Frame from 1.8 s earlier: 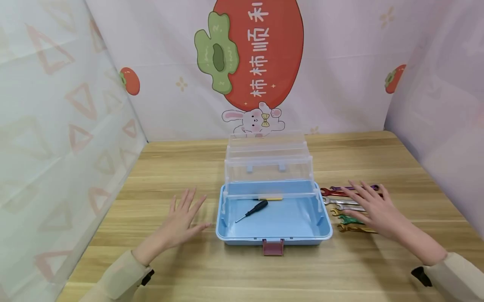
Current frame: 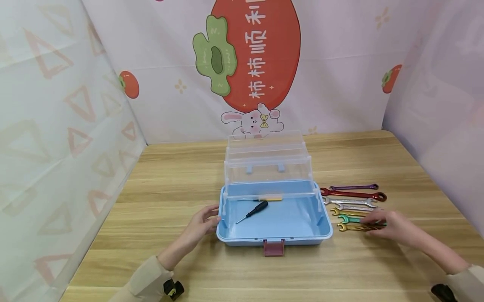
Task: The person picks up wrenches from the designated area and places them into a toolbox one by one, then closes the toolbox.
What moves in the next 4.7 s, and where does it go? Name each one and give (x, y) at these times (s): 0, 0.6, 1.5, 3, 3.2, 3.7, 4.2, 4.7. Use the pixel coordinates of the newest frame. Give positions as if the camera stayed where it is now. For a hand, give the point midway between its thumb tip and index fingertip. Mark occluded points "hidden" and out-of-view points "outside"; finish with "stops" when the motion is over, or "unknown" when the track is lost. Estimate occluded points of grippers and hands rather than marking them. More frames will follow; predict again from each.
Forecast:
small gold wrench: (365, 229) (364, 229) (366, 230) (359, 203) (357, 198) (355, 187) (340, 177) (326, 173)
right hand: (365, 230) (363, 233) (365, 232) (359, 205) (358, 201) (348, 188) (332, 178) (317, 174)

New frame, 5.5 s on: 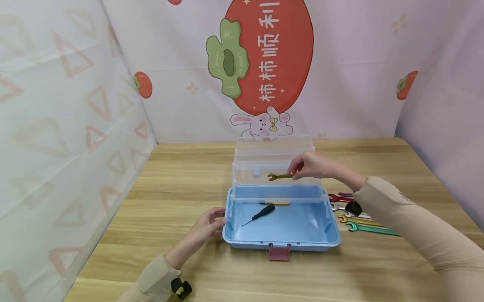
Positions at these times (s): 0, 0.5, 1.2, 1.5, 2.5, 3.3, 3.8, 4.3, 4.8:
small gold wrench: (298, 176) (285, 180) (281, 184) stops
right hand: (291, 179) (277, 182) (273, 187) (273, 187) (274, 185) (274, 183) (273, 183) (277, 187) (288, 185)

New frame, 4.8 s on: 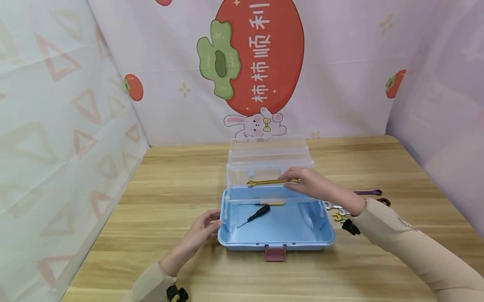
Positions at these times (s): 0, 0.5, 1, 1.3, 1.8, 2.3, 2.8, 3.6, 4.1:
right hand: (282, 185) (302, 185) (323, 190) (333, 194) (347, 205) (355, 219) (360, 228) stops

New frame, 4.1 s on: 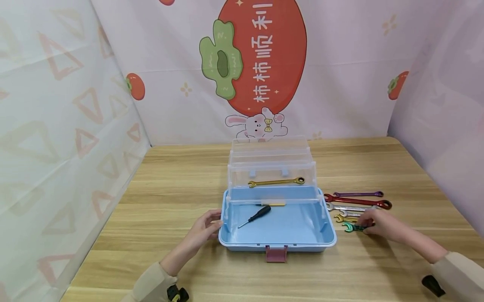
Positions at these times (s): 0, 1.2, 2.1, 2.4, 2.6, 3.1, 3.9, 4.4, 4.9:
green wrench: (379, 229) (379, 229) (379, 231) (379, 226) (376, 221) (370, 205) (352, 187) (332, 181) (320, 179)
right hand: (363, 232) (361, 229) (362, 233) (361, 229) (359, 222) (354, 208) (333, 190) (317, 185) (302, 181)

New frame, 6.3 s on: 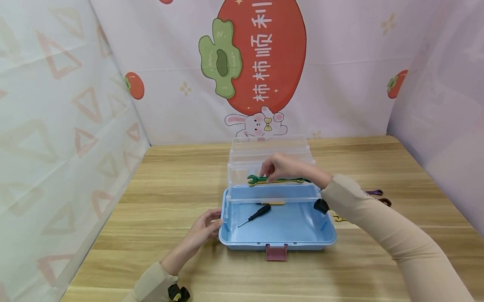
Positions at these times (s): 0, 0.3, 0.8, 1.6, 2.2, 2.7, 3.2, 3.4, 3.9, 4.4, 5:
green wrench: (280, 179) (273, 181) (267, 187) stops
right hand: (263, 181) (255, 186) (252, 190) (251, 190) (250, 189) (250, 189) (250, 188) (251, 188) (260, 185) (278, 182) (304, 184)

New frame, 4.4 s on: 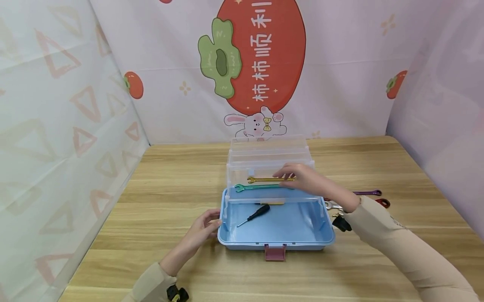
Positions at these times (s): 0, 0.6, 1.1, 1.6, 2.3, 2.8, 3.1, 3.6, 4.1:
right hand: (277, 182) (303, 184) (321, 188) (338, 202) (348, 219) (350, 223) stops

